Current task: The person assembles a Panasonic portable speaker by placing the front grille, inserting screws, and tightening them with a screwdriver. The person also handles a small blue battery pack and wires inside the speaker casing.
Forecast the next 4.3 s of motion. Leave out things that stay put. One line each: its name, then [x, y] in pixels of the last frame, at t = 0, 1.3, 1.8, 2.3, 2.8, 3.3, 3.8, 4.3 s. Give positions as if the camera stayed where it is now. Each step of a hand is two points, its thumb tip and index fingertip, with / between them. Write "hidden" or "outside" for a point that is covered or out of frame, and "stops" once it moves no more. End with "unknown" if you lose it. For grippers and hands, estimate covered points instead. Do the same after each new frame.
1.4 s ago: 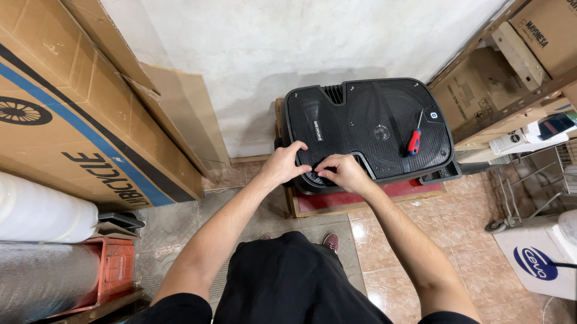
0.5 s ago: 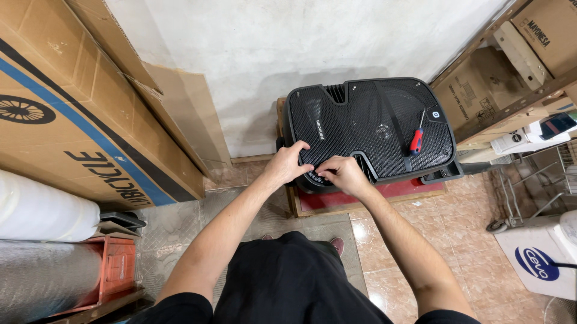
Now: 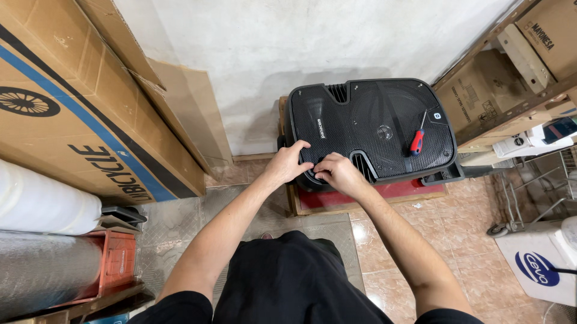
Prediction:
small silver screw: hidden [373, 155] [388, 163] [377, 164] [378, 169] hidden hidden hidden
small silver screw: hidden hidden hidden hidden hidden [392, 154] [445, 148] [437, 150]
left hand: [312, 168]/[309, 147] [366, 154]/[355, 133] [378, 155]/[376, 148] [367, 156]/[366, 148] [366, 153]/[368, 147] [401, 160]/[401, 139] [433, 166]/[432, 140] [425, 165]/[424, 141]
right hand: [315, 175]/[315, 172] [374, 158]/[373, 152] [392, 164]/[390, 159] [385, 167]/[382, 165] [383, 170]/[384, 167] [401, 158]/[401, 151] [457, 150]/[453, 145] [448, 152]/[444, 150]

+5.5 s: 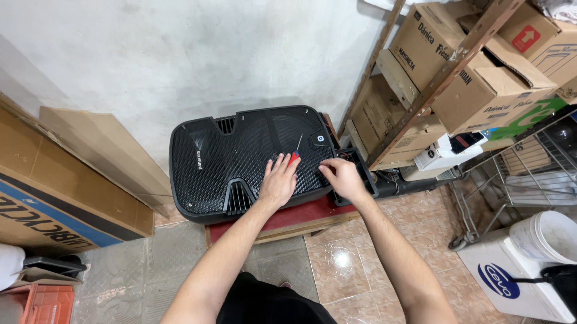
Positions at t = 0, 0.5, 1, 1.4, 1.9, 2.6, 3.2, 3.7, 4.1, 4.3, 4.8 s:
red and blue screwdriver: [295, 156] [313, 128] [325, 109] [325, 99] [317, 97] [317, 98] [307, 92] [308, 95] [317, 95] [318, 95] [311, 85]
small silver screw: [320, 166] [333, 172] stops
left hand: [296, 176]/[302, 159] [311, 157]/[303, 130] [302, 124]/[291, 104] [307, 121]/[301, 108] [307, 118]/[300, 106] [307, 119]/[300, 107] [308, 120]/[301, 108] [309, 122]/[302, 108] [310, 123]/[304, 109] [312, 123]/[306, 109] [317, 113]/[317, 113]
right hand: [320, 168]/[319, 163] [311, 126]/[309, 129] [328, 114]/[333, 111] [328, 106]/[332, 102] [324, 103]/[327, 99] [325, 104]/[328, 100] [317, 94]/[320, 95] [316, 97]/[320, 97] [319, 99]/[327, 99] [320, 98]/[327, 100] [320, 92]/[317, 86]

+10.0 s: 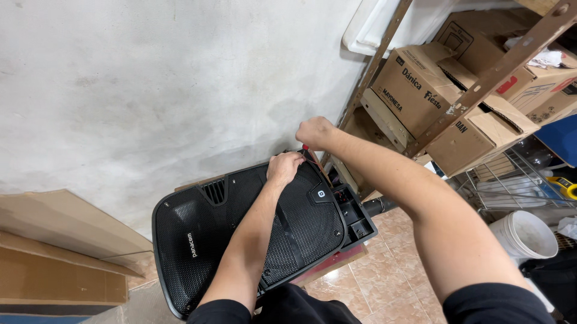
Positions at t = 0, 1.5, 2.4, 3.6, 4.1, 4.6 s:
left hand: [305, 158]/[305, 157] [304, 160]/[304, 158] [309, 163]/[304, 160] [313, 174]/[301, 162] [306, 160]/[306, 157] [310, 166]/[305, 160]

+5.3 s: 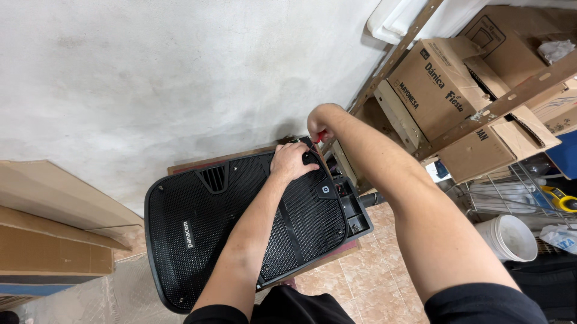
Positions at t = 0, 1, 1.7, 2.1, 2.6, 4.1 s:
red and blue screwdriver: [320, 136] [314, 146] [319, 136] [319, 143] [312, 150] [311, 146]
left hand: [319, 167]/[309, 152] [317, 166]/[309, 153] [317, 167]/[308, 152] [312, 152]/[311, 150] stops

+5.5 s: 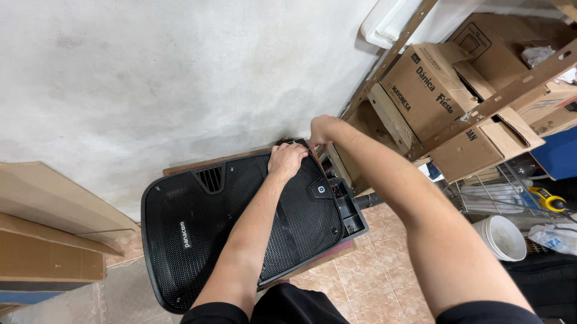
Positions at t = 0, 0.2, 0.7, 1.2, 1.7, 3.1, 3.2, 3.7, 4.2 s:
left hand: [309, 153]/[308, 151] [310, 153]/[308, 153] [313, 165]/[304, 154] [310, 166]/[303, 155] [309, 156]/[306, 152] [313, 167]/[304, 154] [311, 160]/[305, 154] [311, 157]/[306, 157] [313, 169]/[304, 156]

